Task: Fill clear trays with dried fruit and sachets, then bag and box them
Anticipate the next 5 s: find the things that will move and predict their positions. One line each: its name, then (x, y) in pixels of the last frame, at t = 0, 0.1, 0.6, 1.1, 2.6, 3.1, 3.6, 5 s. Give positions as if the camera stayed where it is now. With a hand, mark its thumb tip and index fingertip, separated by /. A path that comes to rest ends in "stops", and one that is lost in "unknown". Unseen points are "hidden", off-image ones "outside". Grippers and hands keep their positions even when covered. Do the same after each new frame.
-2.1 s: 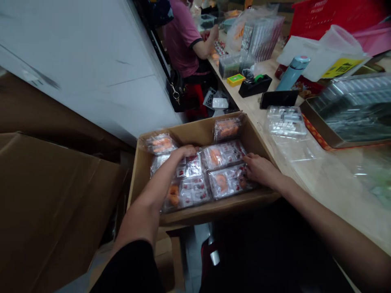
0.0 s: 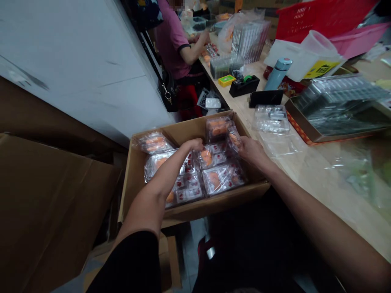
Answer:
bagged tray of dried fruit: (233, 138) (234, 138) (225, 138) (230, 136) (189, 134) stops
left hand: (207, 149)/(205, 149) (209, 145)/(208, 146) (229, 128)/(231, 133) (203, 150)/(196, 149) (175, 165)/(176, 158) (169, 161)/(168, 155) (171, 168)/(169, 156) unknown
right hand: (237, 146)/(238, 144) (238, 145)/(238, 144) (223, 155)/(231, 141) (234, 141)/(242, 139) (225, 148)/(213, 139) unknown

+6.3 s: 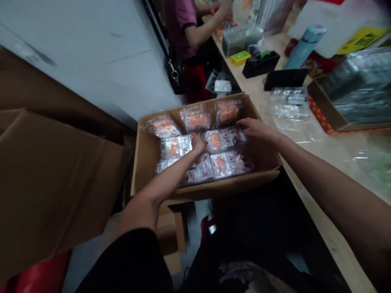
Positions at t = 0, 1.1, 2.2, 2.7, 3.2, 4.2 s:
left hand: (205, 142)/(199, 134) (184, 149)/(186, 146) (212, 150)/(215, 146) unknown
right hand: (245, 133)/(235, 126) (257, 151)/(246, 145) (290, 197)/(275, 183) (349, 265)/(329, 236) outside outside

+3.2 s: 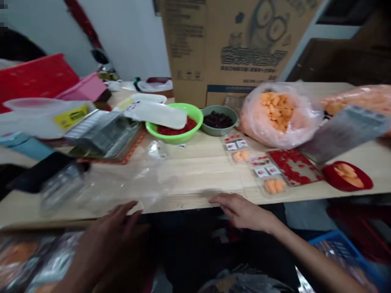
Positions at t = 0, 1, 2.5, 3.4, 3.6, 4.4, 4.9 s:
clear tray of dried fruit and sachets: (237, 147) (235, 150) (205, 179) stops
clear plastic bag: (150, 175) (150, 175) (144, 184) (165, 163) (170, 175) (173, 178) (176, 174)
left hand: (147, 209)/(152, 198) (221, 171)/(230, 156) (144, 187)/(142, 192) (191, 195)/(187, 178) (182, 206)/(185, 195) (174, 214)/(186, 205) (177, 202)/(187, 186)
right hand: (224, 210)/(208, 204) (234, 151)/(237, 150) (205, 172)/(199, 163) (187, 189)/(184, 189) (192, 199)/(187, 200) (198, 175)/(193, 170) (199, 173)/(191, 166)

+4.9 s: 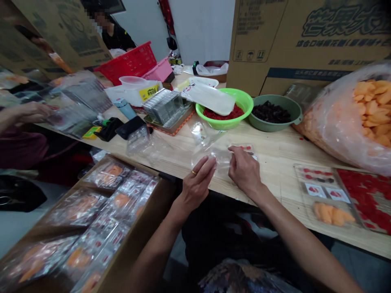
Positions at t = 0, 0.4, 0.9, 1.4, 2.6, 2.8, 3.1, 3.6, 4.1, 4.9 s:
clear tray of dried fruit and sachets: (246, 158) (246, 158) (246, 158) (246, 158) (246, 163) (247, 163) (244, 163) (256, 172) (259, 196) (254, 182)
clear plastic bag: (211, 153) (205, 146) (198, 150) (200, 149) (215, 143) (215, 143) (213, 143) (194, 127) (215, 142) (214, 139)
left hand: (207, 176)/(220, 165) (201, 160)/(208, 150) (196, 166)/(184, 166) (195, 179)/(206, 179) (223, 177)/(234, 159) (224, 177)/(233, 161) (226, 179)/(236, 165) (196, 154)/(203, 142) (213, 167)/(223, 152) (212, 170)/(229, 156)
right hand: (234, 159)/(227, 149) (220, 157)/(213, 148) (216, 165)/(209, 163) (225, 155)/(217, 151) (257, 158)/(259, 156) (252, 158)/(254, 159) (247, 160)/(247, 157) (257, 164)/(251, 157) (250, 177)/(238, 167) (251, 170)/(243, 155)

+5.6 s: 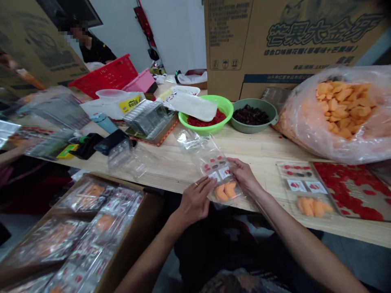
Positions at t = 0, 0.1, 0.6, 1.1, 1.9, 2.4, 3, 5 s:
clear tray of dried fruit and sachets: (221, 179) (220, 177) (215, 177) (211, 166) (219, 174) (218, 179) (148, 196) (113, 213)
clear plastic bag: (205, 153) (206, 153) (210, 164) (211, 166) (219, 174) (218, 181) (148, 198) (113, 213)
clear tray of dried fruit and sachets: (305, 189) (305, 189) (305, 189) (305, 189) (305, 189) hidden hidden (295, 207)
left hand: (211, 198)/(221, 180) (225, 208)/(223, 181) (226, 205)/(221, 187) (212, 188)/(215, 185) (220, 209)/(222, 203) (196, 208)/(191, 194) (117, 233)/(119, 215) (301, 184)/(290, 168)
right hand: (228, 170)/(225, 159) (227, 171)/(224, 161) (217, 178)/(213, 174) (225, 203)/(212, 200) (231, 207)/(216, 190) (236, 208)/(220, 200) (207, 239)/(186, 226) (315, 217)/(317, 200)

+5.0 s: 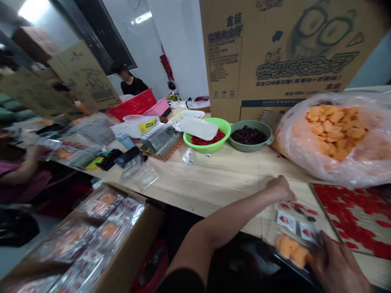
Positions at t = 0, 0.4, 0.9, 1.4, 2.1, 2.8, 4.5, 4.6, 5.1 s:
clear tray of dried fruit and sachets: (296, 233) (276, 222) (230, 189) stops
clear plastic bag: (188, 157) (188, 157) (188, 157) (185, 156) (165, 148) (163, 149) (186, 157) stops
left hand: (298, 205)/(287, 187) (276, 192)/(277, 184) (213, 167)/(212, 162) (194, 166)/(192, 160) (165, 158)/(167, 159) (168, 162)/(170, 156) (192, 163)/(180, 161) (196, 168)/(188, 161) (187, 169)/(189, 167)
right hand: (313, 245)/(315, 225) (290, 222)/(293, 208) (236, 188)/(238, 178) (227, 179)/(229, 173) (196, 168)/(193, 163) (195, 162)/(194, 160) (259, 178)/(249, 174) (237, 178)/(229, 176) (197, 173)/(195, 168)

